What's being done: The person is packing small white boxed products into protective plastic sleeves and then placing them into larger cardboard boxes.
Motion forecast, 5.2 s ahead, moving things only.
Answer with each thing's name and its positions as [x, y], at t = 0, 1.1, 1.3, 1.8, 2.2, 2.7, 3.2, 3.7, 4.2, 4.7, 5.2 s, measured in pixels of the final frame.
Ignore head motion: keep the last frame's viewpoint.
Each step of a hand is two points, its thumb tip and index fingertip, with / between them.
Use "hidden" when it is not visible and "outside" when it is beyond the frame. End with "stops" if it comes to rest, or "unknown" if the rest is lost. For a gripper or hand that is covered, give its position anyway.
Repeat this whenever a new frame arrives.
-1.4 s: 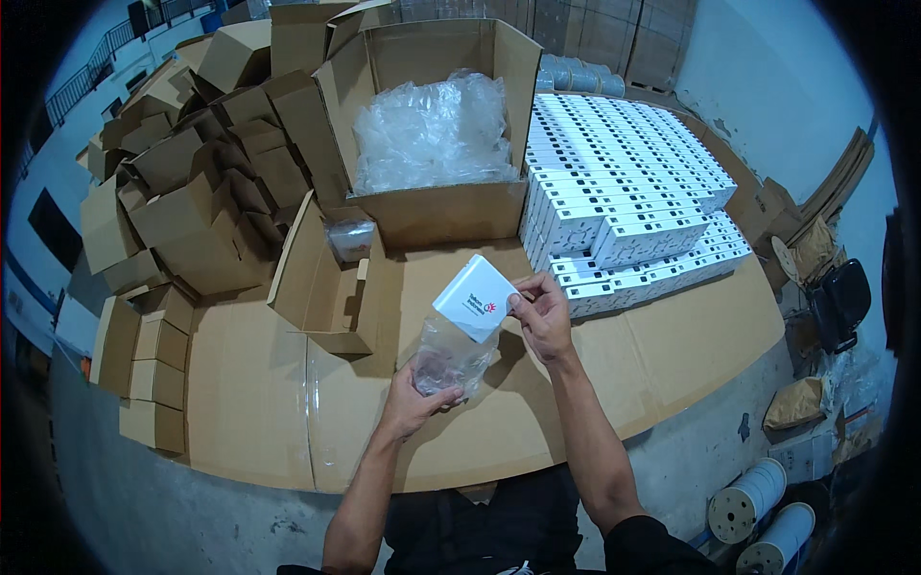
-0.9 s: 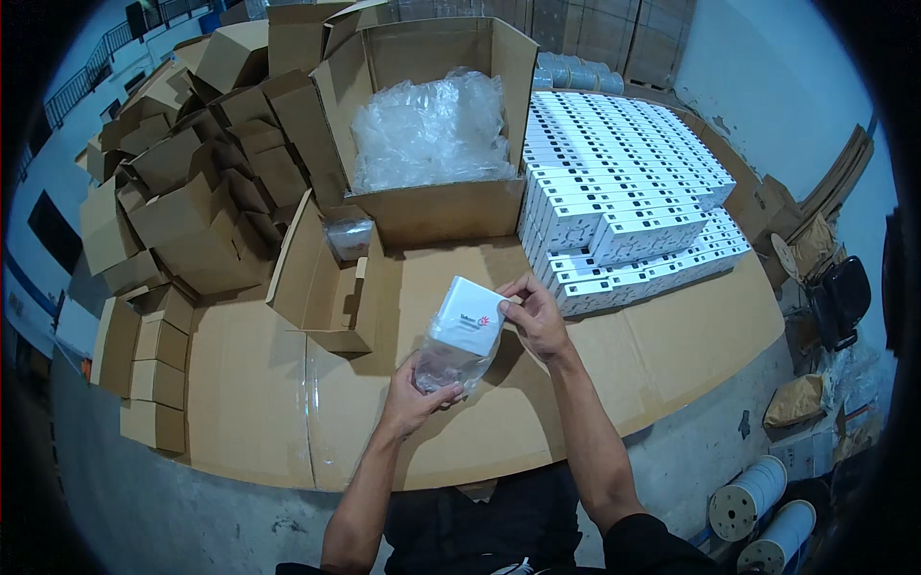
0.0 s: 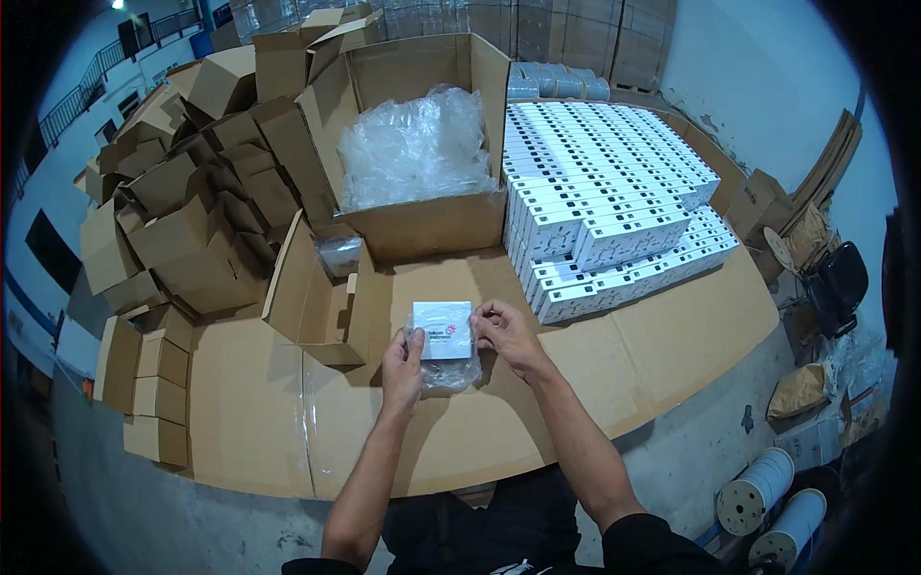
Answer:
small white box with red logo: [442, 331] [443, 349] [445, 353] [447, 350] [449, 353] [448, 353] [448, 328] [350, 236] [343, 256] stops
clear plastic sleeve: [445, 352] [443, 350] [446, 353] [446, 348] [447, 351] [448, 353] [446, 328] [349, 237] [343, 255] stops
left hand: [416, 331]/[428, 327] [427, 345]/[425, 336] [427, 348]/[424, 345] [421, 340]/[411, 344] [422, 342]/[409, 324] [443, 355]/[438, 340] [439, 372]/[415, 340] [440, 402]/[417, 368] stops
right hand: [470, 318]/[471, 318] [462, 341]/[458, 336] [467, 345]/[469, 347] [472, 330]/[474, 322] [477, 348]/[461, 334] [472, 350]/[463, 333] [474, 325]/[471, 314] [384, 244]/[381, 233] [365, 246]/[361, 236] [365, 257]/[354, 248] [400, 253]/[386, 221]

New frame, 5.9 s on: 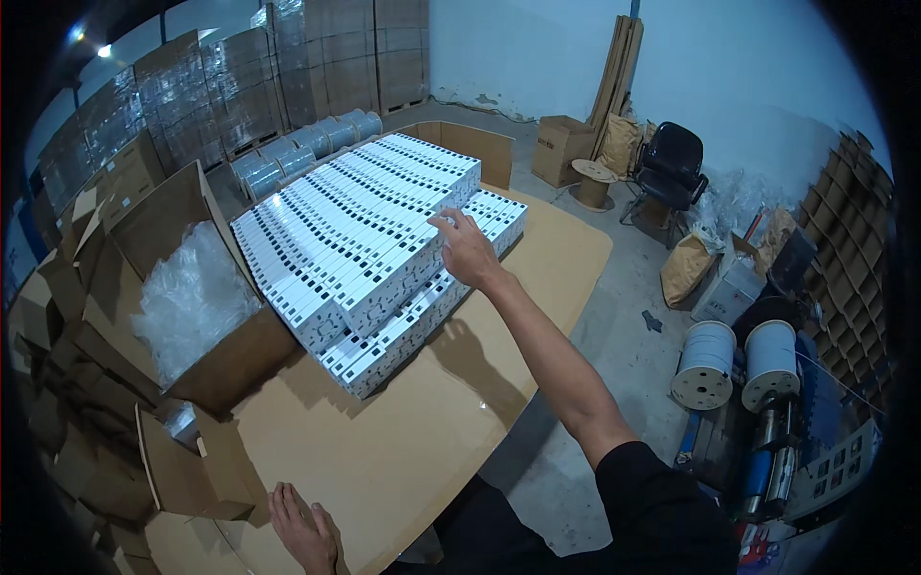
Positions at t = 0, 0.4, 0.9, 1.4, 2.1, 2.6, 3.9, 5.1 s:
small white box with red logo: hidden [444, 239] [453, 251] [325, 407] [284, 441] [294, 445] [282, 450] [282, 450]
left hand: [315, 509]/[287, 489] [312, 511]/[284, 490] [314, 511]/[286, 490] [305, 492]/[290, 477] [288, 455]/[263, 439] [298, 463]/[275, 445] [180, 246]/[175, 237] [222, 460]/[224, 459]
right hand: [448, 244]/[432, 221] [449, 248]/[438, 229] [471, 250]/[459, 234] [356, 391]/[335, 379] [316, 436]/[311, 422] [326, 438]/[317, 418] [348, 453]/[333, 427] [359, 447]/[341, 427]

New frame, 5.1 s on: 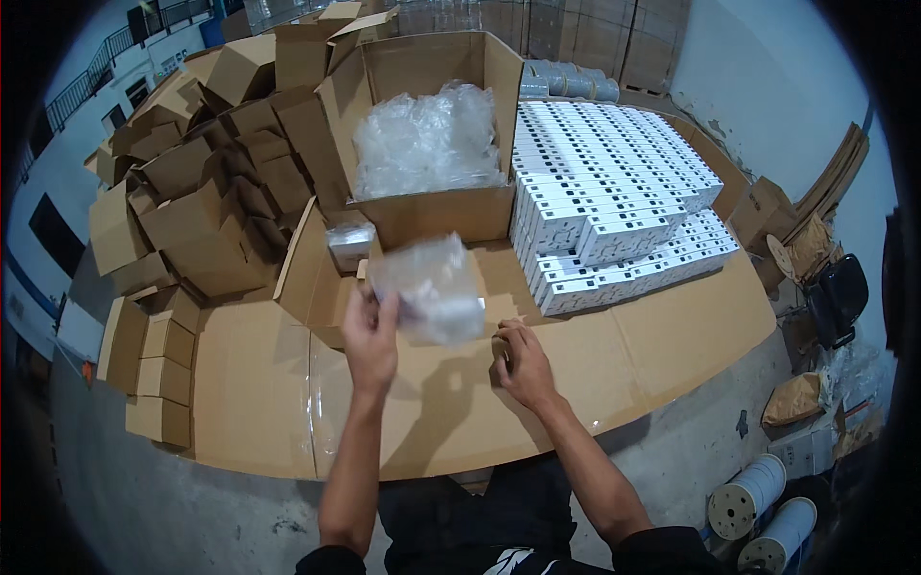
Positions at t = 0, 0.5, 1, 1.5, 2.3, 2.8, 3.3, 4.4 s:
clear plastic sleeve: [429, 289] [452, 384] [467, 379] [460, 370] [456, 383] stops
left hand: [391, 293]/[390, 294] [425, 371]/[423, 370] [415, 380]/[409, 363] [426, 360]/[435, 381] [433, 363]/[430, 356] [419, 355]/[420, 353] [464, 386]/[451, 363] [465, 384]/[452, 366]
right hand: [504, 357]/[503, 330] [488, 386]/[473, 373] [499, 372]/[491, 362] [493, 350]/[484, 360] [485, 367]/[483, 371] [482, 350]/[478, 358] [485, 345]/[476, 352] [470, 357]/[469, 351]

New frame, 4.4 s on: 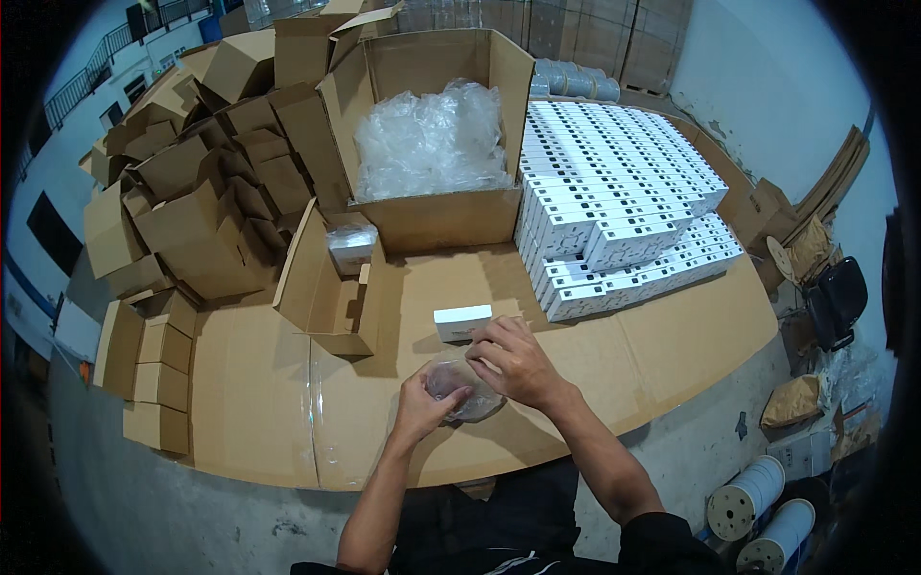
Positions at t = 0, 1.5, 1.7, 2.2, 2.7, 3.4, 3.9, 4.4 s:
small white box with red logo: [462, 322] [462, 322] [462, 322] [476, 302] [472, 310] [464, 346] [451, 338] [451, 347]
clear plastic sleeve: [463, 387] [467, 376] [464, 374] [463, 375] [458, 375] [460, 375] [455, 363] [455, 359]
left hand: [470, 389]/[456, 371] [478, 406]/[463, 380] [474, 402]/[459, 377] [466, 397]/[452, 368] [464, 394]/[446, 367] [465, 383]/[447, 362] [435, 353]/[434, 347] [430, 344]/[432, 335]
right hand: [476, 362]/[476, 356] [491, 325]/[473, 289] [505, 312]/[492, 285] [495, 320]/[501, 296] [499, 316]/[511, 302] [487, 335]/[491, 322] [483, 342]/[482, 337] [489, 331]/[486, 329]

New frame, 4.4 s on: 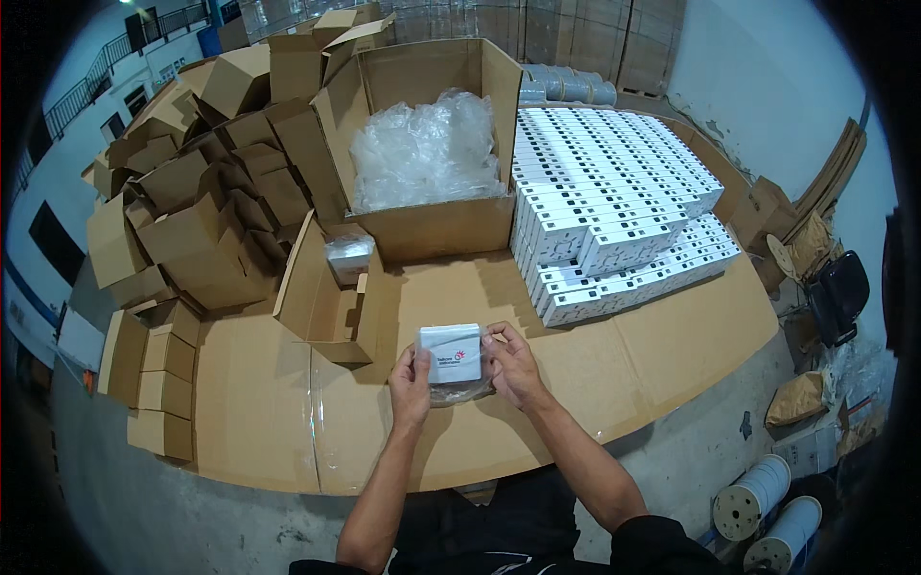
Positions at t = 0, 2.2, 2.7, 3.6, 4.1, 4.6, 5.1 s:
small white box with red logo: [449, 354] [460, 368] [460, 369] [432, 285] [360, 238] [348, 259] [348, 270]
clear plastic sleeve: [453, 365] [458, 366] [460, 369] [430, 284] [357, 238] [347, 258] [348, 267]
left hand: [429, 350]/[431, 342] [431, 357]/[415, 349] [452, 374]/[445, 356] [453, 395]/[431, 364] stops
right hand: [486, 338]/[484, 335] [487, 364]/[470, 353] [487, 366]/[477, 350] [465, 296]/[463, 283] [390, 244]/[385, 235] [375, 258]/[357, 245] [371, 267]/[365, 264]

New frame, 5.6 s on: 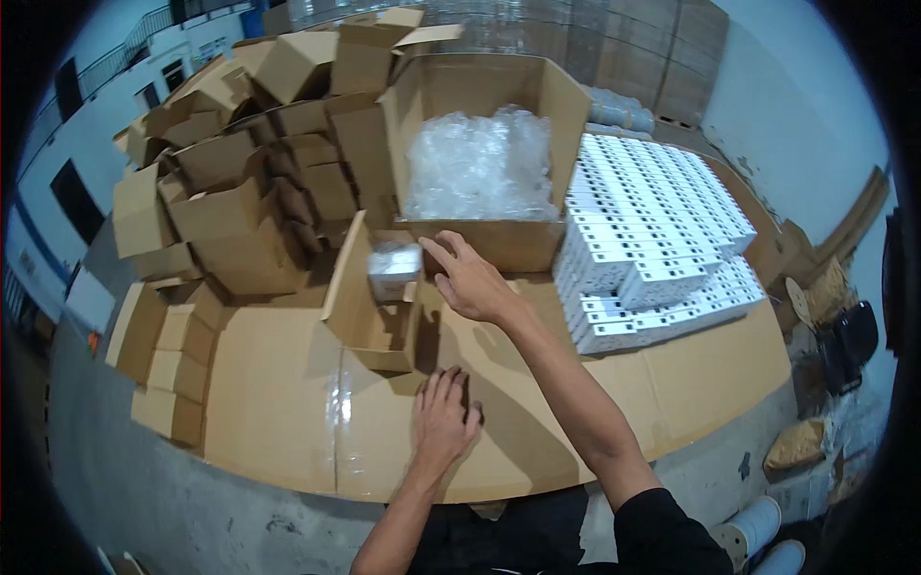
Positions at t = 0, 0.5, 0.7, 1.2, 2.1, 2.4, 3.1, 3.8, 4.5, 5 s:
small white box with red logo: hidden hidden hidden [695, 282] [672, 314] [585, 338] [488, 336] [498, 351] stops
left hand: [475, 407]/[463, 375] [463, 404]/[457, 375] [461, 404]/[455, 374] [458, 402]/[452, 372] [465, 398]/[460, 371] [468, 392]/[464, 372] [468, 350]/[464, 333] [477, 366]/[470, 342] [483, 280]/[476, 262] [507, 119]/[502, 108]
right hand: [443, 276]/[428, 243] [650, 261]/[652, 225] [681, 283]/[685, 250] [684, 294]/[686, 265] [676, 323]/[677, 298] [590, 347]/[587, 321] [510, 352]/[512, 338] [518, 365]/[525, 336] [536, 381]/[536, 352] [528, 382]/[533, 352]

